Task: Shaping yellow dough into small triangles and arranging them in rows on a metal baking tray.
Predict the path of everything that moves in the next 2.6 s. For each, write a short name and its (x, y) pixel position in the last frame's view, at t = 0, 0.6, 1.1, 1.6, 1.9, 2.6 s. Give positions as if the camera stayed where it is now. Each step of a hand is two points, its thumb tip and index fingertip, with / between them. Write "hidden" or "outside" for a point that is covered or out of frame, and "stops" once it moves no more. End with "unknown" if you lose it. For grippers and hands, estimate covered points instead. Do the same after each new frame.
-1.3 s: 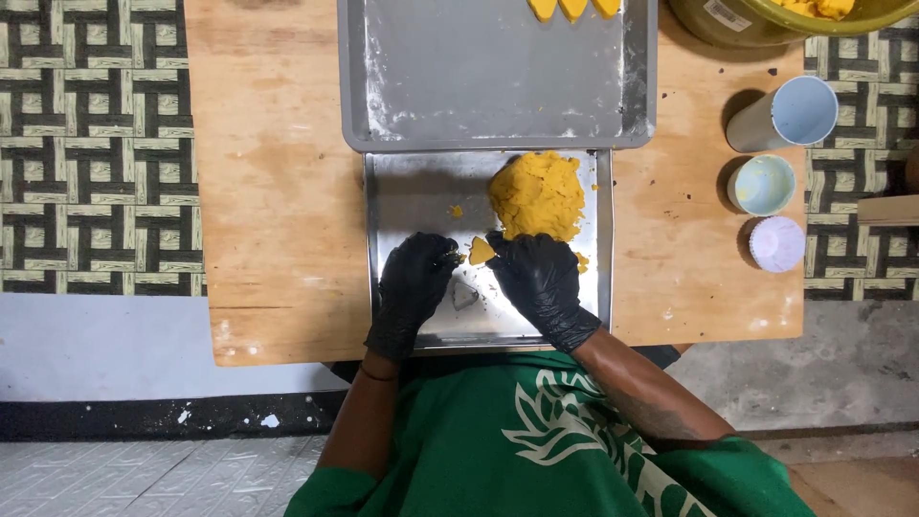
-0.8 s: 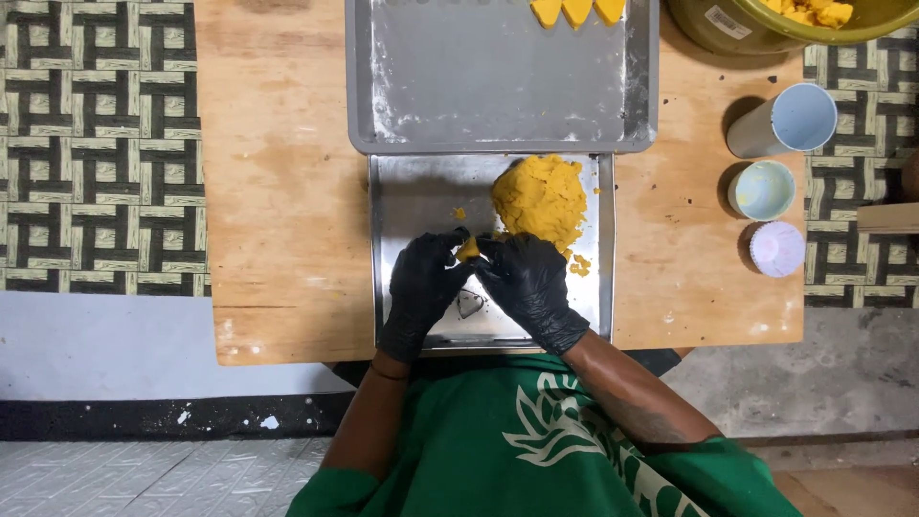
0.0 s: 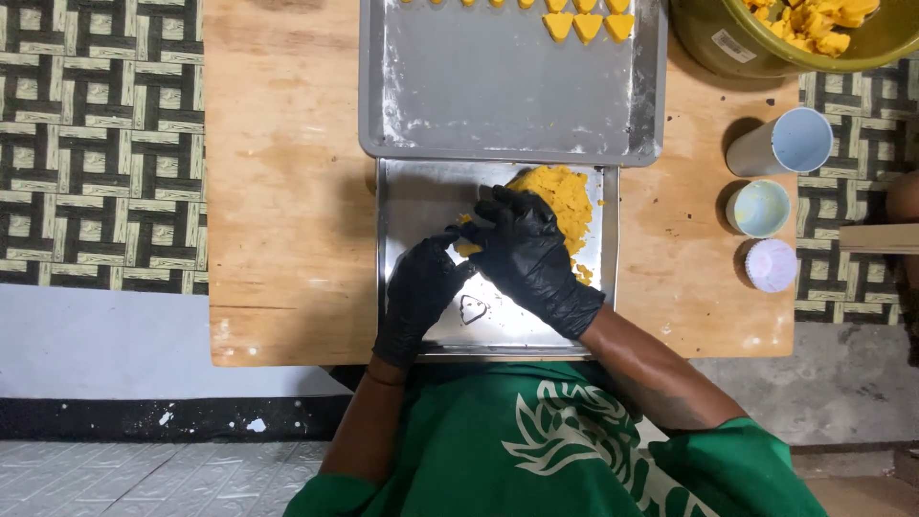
yellow dough triangle: (468, 246) (511, 47) (515, 45) (517, 44) (520, 37) (520, 31)
right hand: (470, 247)/(472, 221) (506, 47)/(513, 25) (497, 128)/(513, 68) (472, 106)/(508, 47) (474, 89)/(510, 37) (478, 89)/(506, 32)

